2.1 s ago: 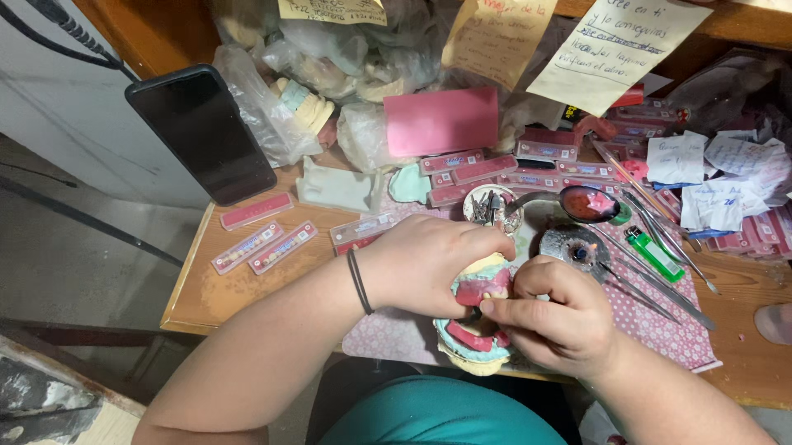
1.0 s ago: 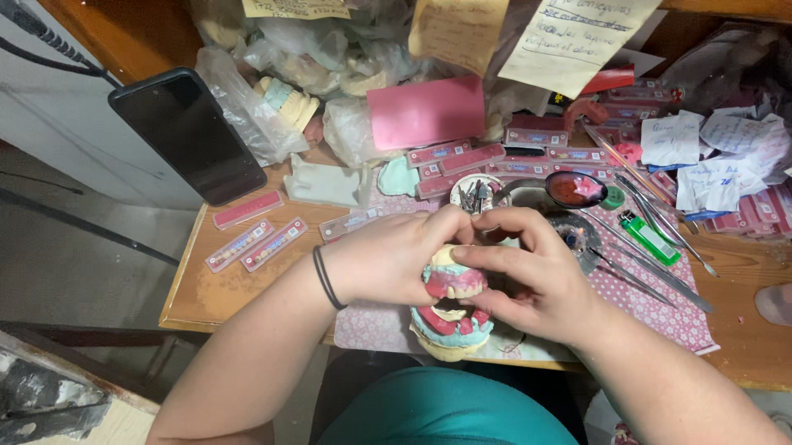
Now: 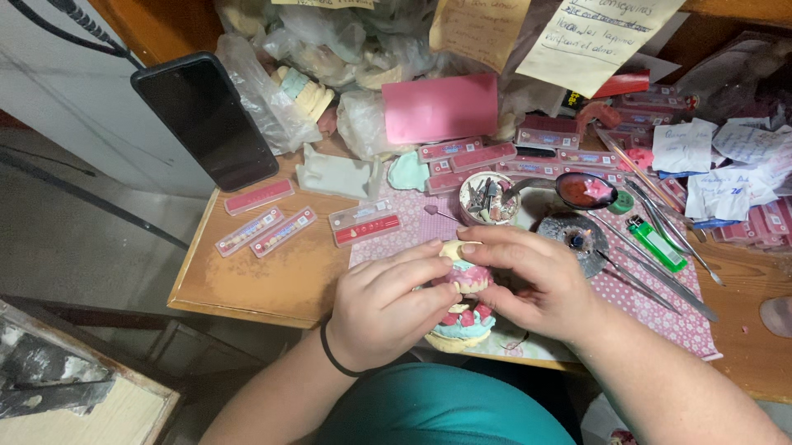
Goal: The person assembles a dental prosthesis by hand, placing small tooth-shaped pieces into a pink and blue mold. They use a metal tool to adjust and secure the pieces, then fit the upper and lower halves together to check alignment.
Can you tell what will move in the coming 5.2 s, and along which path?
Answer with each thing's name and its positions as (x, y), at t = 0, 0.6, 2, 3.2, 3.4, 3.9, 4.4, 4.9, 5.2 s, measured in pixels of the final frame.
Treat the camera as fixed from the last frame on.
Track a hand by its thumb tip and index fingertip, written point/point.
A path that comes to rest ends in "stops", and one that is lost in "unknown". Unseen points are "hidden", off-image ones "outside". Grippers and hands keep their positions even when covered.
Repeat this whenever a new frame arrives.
left hand: (453, 295)/(452, 293) (451, 287)/(448, 296) (447, 297)/(454, 294) (450, 296)/(453, 300) (447, 294)/(439, 297) (457, 379)/(453, 251) (467, 333)/(451, 236) (470, 335)/(452, 241) (473, 321)/(452, 243)
right hand: (473, 292)/(466, 255) (472, 293)/(465, 256) (475, 294)/(464, 259) (476, 300)/(464, 260) (476, 301)/(464, 260) (480, 296)/(460, 255) (486, 355)/(458, 255) (476, 344)/(457, 257) (476, 337)/(456, 263)

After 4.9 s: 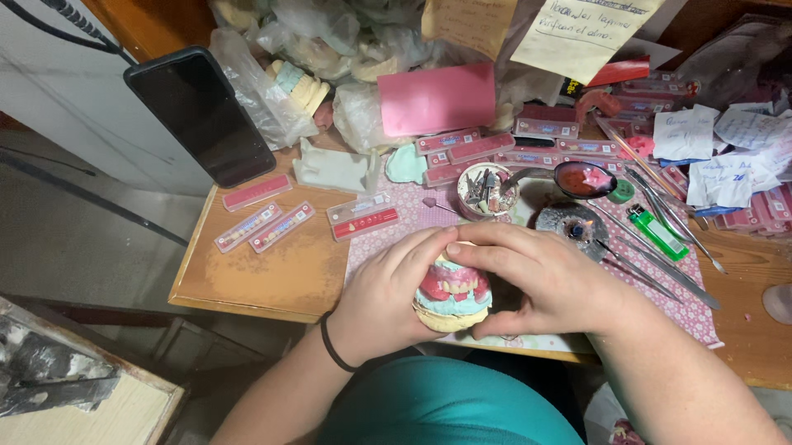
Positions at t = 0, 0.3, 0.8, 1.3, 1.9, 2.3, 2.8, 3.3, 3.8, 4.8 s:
dental casts with pink wax on hinged articulator: (452, 290) (452, 293) (452, 291) (465, 291) (498, 293) (508, 295) (523, 287) (543, 284) (529, 285) (521, 268)
slim metal wax spatula: (639, 271) (639, 271) (639, 271) (639, 271) (639, 271) (639, 271) (643, 268) (692, 268) (655, 258) (643, 257)
left hand: (469, 327)/(450, 234) (472, 313)/(450, 236) (468, 319)/(450, 237) (437, 306)/(462, 239) (486, 294)/(503, 237) (491, 268)/(521, 225) (517, 291)/(521, 228) (537, 296)/(553, 233) (521, 301)/(540, 239) (525, 282)/(528, 232)
right hand: (475, 336)/(454, 249) (475, 330)/(454, 255) (474, 331)/(455, 254) (499, 314)/(471, 255) (523, 303)/(525, 289) (548, 314)/(551, 306) (655, 286)/(647, 286) (674, 262)/(671, 244) (669, 256)/(641, 243) (676, 262)/(649, 253)

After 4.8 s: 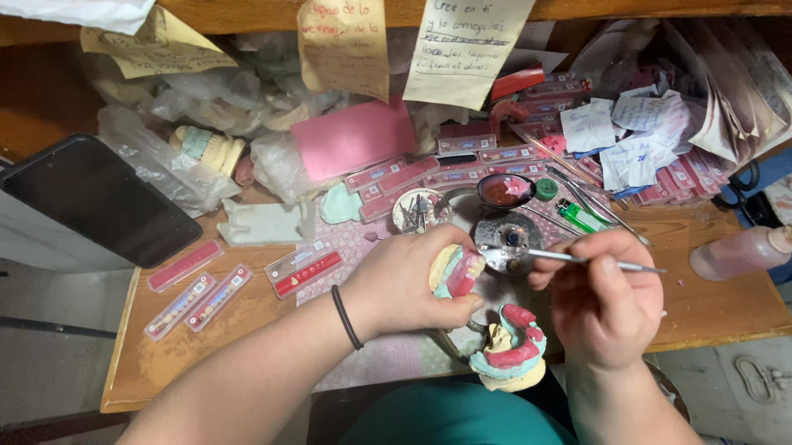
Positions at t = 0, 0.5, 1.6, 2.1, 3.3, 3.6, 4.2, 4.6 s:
slim metal wax spatula: (572, 258) (569, 284) (584, 209) (585, 216) (562, 305) (547, 304) (551, 307) (559, 299)
right hand: (600, 259)/(576, 254) (583, 294)/(567, 279) (606, 203)/(586, 202) (608, 214)/(591, 210) (573, 318)/(550, 301) (566, 325)/(541, 305) (570, 327)/(546, 307) (579, 317)/(556, 298)

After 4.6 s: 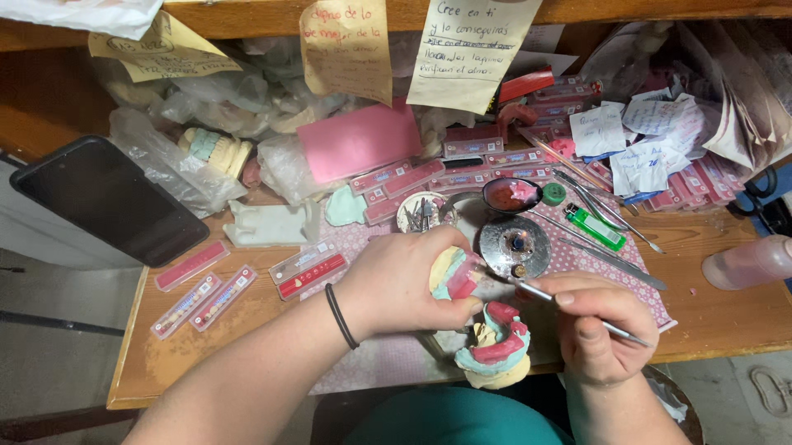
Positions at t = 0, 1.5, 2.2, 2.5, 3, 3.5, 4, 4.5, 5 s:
dental casts with pink wax on hinged articulator: (464, 289) (460, 285) (461, 287) (457, 281) (455, 275) (453, 272) (453, 271) (454, 273) (455, 278)
slim metal wax spatula: (564, 305) (591, 266) (596, 268) (598, 270) (563, 320) (558, 314) (558, 313) (554, 309) (542, 296)
left hand: (473, 306)/(463, 253) (465, 303)/(469, 253) (466, 304)/(473, 260) (463, 298)/(471, 257) (464, 292)/(471, 251) (463, 287)/(467, 246) (465, 288)/(468, 246) (466, 288)/(466, 248) (466, 294)/(472, 254)
right hand: (585, 324)/(561, 304) (585, 262)/(580, 254) (593, 258)/(578, 254) (595, 258)/(581, 253) (564, 321)/(533, 306) (554, 311)/(522, 301) (549, 307)/(514, 301) (547, 306)/(511, 299) (544, 296)/(515, 290)

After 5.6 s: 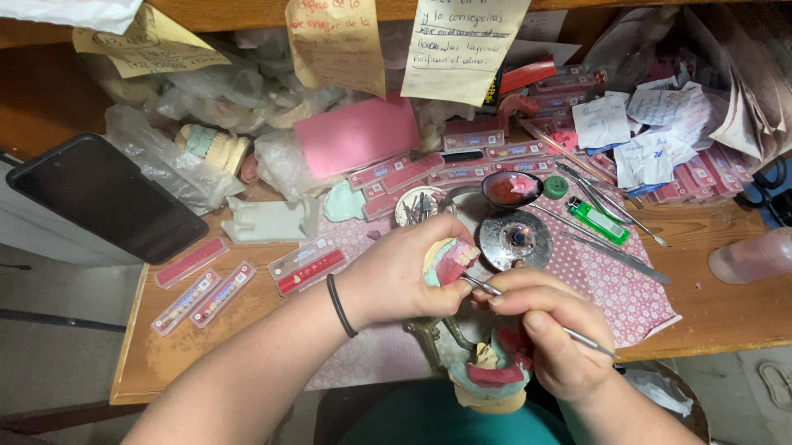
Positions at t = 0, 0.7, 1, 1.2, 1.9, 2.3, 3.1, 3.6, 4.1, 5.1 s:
slim metal wax spatula: (540, 316) (526, 342) (545, 303) (485, 274) (491, 268) (501, 288) (584, 192) (675, 203) (545, 301) (528, 295)
left hand: (461, 287)/(467, 249) (457, 291)/(468, 247) (469, 299)/(469, 238) (465, 303)/(473, 223) (464, 296)/(469, 239) (458, 287)/(466, 231) (462, 281)/(466, 244) (466, 288)/(466, 241) stops
right hand: (535, 317)/(496, 308) (514, 343)/(473, 313) (513, 321)/(489, 284) (477, 283)/(467, 275) (468, 289)/(478, 276) (491, 309)/(483, 296) (548, 182)/(568, 182) (655, 187)/(639, 163) (551, 309)/(524, 292) (528, 298)/(505, 288)

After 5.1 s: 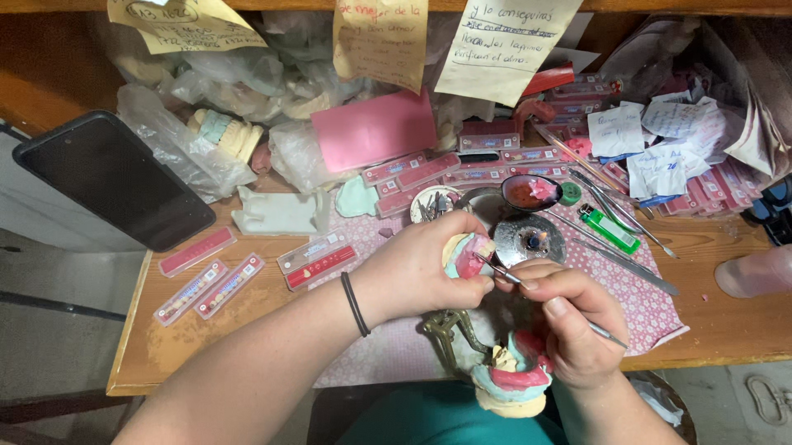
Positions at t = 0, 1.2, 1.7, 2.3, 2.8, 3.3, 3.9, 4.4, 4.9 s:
right hand: (553, 305)/(528, 294) (554, 312)/(529, 296) (554, 303)/(535, 298) (550, 295)/(536, 286) (547, 288)/(535, 283) (545, 305)/(532, 292) (543, 309)/(526, 297) (542, 310)/(524, 298) (552, 306)/(535, 296)

